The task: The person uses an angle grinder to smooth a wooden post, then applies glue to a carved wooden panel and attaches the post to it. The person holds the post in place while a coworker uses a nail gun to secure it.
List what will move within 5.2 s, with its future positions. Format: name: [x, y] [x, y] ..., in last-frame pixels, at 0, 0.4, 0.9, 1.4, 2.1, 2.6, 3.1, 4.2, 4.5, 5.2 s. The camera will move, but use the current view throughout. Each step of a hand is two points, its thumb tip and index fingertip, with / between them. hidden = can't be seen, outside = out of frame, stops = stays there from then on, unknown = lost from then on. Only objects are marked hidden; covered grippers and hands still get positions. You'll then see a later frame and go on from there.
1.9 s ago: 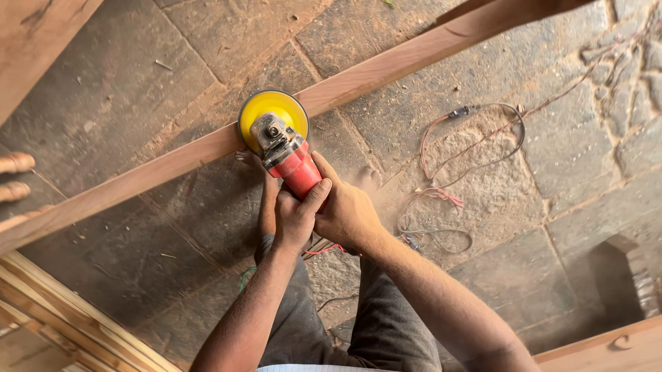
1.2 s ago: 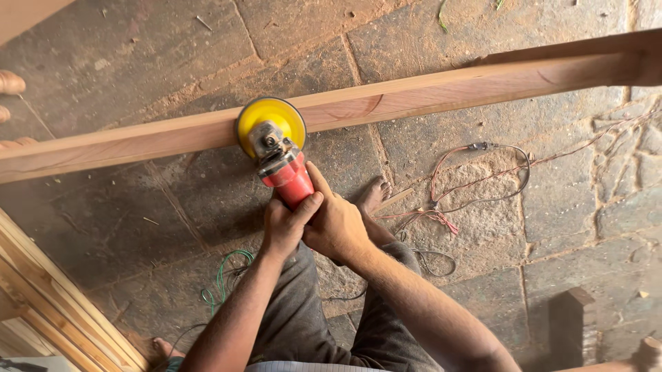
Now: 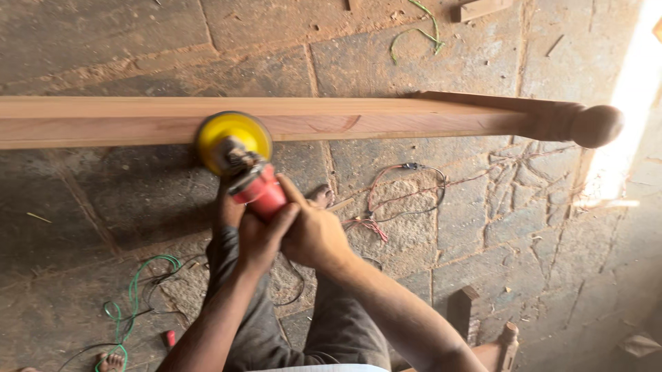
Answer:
red angle grinder with yellow disc: [250, 180] [312, 173] [355, 165] [379, 164] [428, 162] [408, 142] [421, 124] [419, 126] [414, 121] [346, 130]
left hand: [292, 208]/[284, 188] [349, 208]/[336, 192] [384, 206]/[368, 190] [402, 205]/[382, 185] [444, 205]/[428, 186] [419, 187]/[399, 168] [432, 168]/[410, 153] [428, 166]/[410, 153] [419, 162]/[402, 152] [357, 169]/[342, 150]
right hand: [287, 229]/[287, 173] [325, 228]/[343, 173] [353, 216]/[380, 170] [369, 212]/[402, 174] [408, 206]/[443, 173] [389, 191]/[424, 159] [395, 174]/[434, 140] [392, 177]/[431, 140] [389, 175]/[427, 137] [332, 188]/[369, 145]

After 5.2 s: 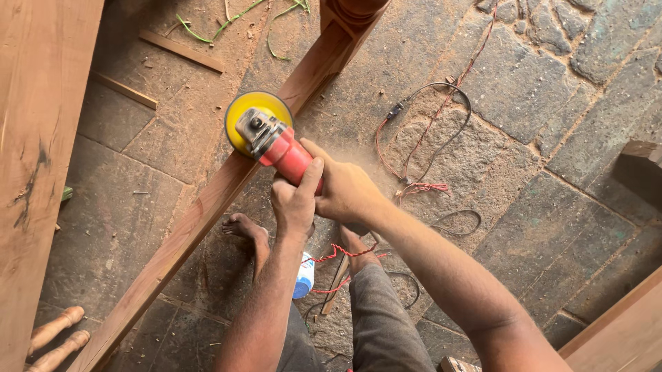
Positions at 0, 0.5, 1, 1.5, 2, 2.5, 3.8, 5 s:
red angle grinder with yellow disc: [275, 146] [288, 136] [323, 87] [298, 121] [277, 147] [255, 183] [227, 233] [298, 148]
left hand: [314, 164]/[302, 156] [329, 162]/[315, 144] [363, 112]/[351, 110] [334, 143]/[324, 137] [314, 167]/[306, 158] [293, 198]/[286, 188] [266, 241]/[271, 238] [339, 174]/[325, 161]
right hand: [306, 198]/[305, 137] [319, 194]/[320, 129] [340, 151]/[351, 88] [321, 178]/[326, 119] [302, 202]/[304, 142] [284, 229]/[278, 176] [263, 269]/[252, 217] [328, 207]/[324, 149]

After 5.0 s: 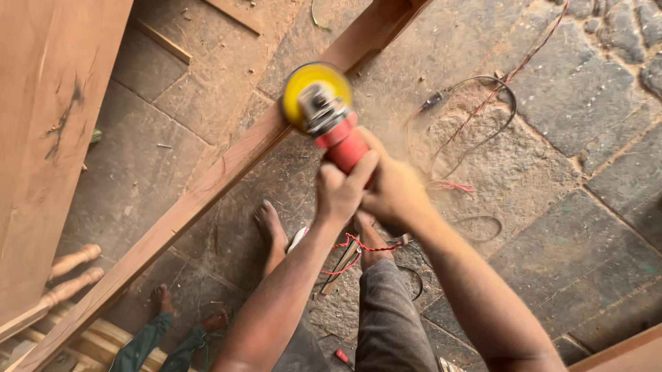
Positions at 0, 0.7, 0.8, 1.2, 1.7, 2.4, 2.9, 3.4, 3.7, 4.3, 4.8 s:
red angle grinder with yellow disc: [332, 122] [270, 187] [267, 190] [250, 208] [214, 260] [267, 246] outside outside outside outside outside
left hand: [372, 156]/[357, 140] [306, 207]/[300, 201] [302, 210]/[300, 206] [280, 229]/[273, 213] [245, 270]/[246, 258] [280, 341]/[256, 324] outside outside outside outside outside
right hand: [353, 188]/[359, 127] [292, 230]/[297, 176] [289, 235]/[292, 180] [274, 249]/[276, 200] [242, 300]/[228, 248] [243, 315]/[259, 271] outside outside outside outside outside

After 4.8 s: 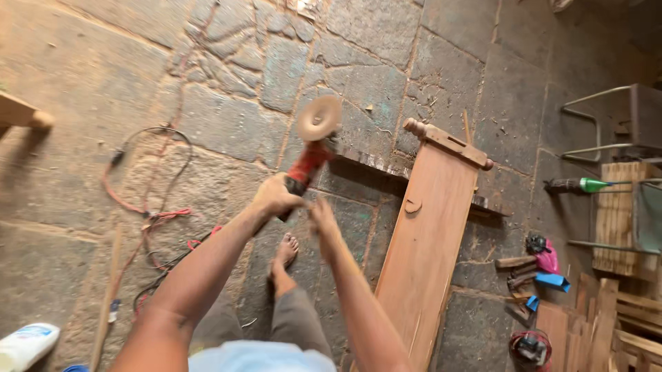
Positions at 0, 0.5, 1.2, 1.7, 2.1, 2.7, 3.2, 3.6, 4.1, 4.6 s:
white plastic glue jar: [27, 346] [27, 346] [27, 346] [27, 346] [27, 346] [27, 346] [27, 346] [27, 346] outside outside
left hand: [305, 204]/[292, 191] [301, 171]/[289, 162] [302, 178]/[287, 168] [175, 292]/[162, 296] outside outside outside outside outside outside
right hand: [313, 207]/[317, 199] [323, 288]/[344, 271] [331, 280]/[352, 261] [309, 272]/[310, 248] [211, 282]/[203, 264] outside outside outside outside outside

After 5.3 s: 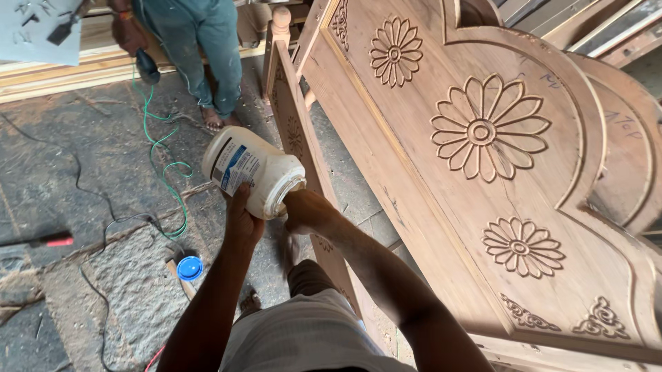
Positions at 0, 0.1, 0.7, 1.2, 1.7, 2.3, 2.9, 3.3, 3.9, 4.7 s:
white plastic glue jar: [252, 172] [258, 162] [266, 96] [257, 107] [255, 127] [260, 144] [258, 148] [261, 157] [256, 156] [258, 150]
left hand: [246, 186]/[234, 165] [252, 173]/[237, 156] [253, 90]/[263, 82] [245, 96]/[255, 95] [245, 115]/[257, 115] [250, 133]/[261, 131] [248, 134]/[257, 134] [248, 146]/[260, 144] [246, 146]/[257, 142] [249, 137]/[260, 136]
right hand: [296, 224]/[283, 197] [296, 213]/[282, 187] [311, 106]/[299, 106] [291, 47]/[277, 52] [286, 79]/[285, 75] [294, 69]/[287, 57] [291, 63]/[277, 55] [292, 71]/[276, 58] [299, 100]/[286, 92] [305, 75]/[300, 65]

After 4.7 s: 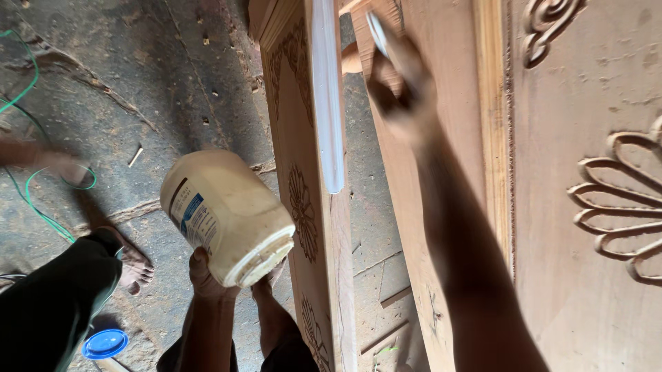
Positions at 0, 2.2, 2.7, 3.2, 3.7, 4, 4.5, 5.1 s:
white plastic glue jar: [228, 217] [222, 216] [223, 216] [222, 216] [224, 211] [217, 211] stops
left hand: [200, 250]/[233, 213] [196, 238]/[228, 211] [197, 237]/[231, 215] [198, 235]/[232, 214] [199, 227]/[232, 201] [190, 230]/[225, 200] stops

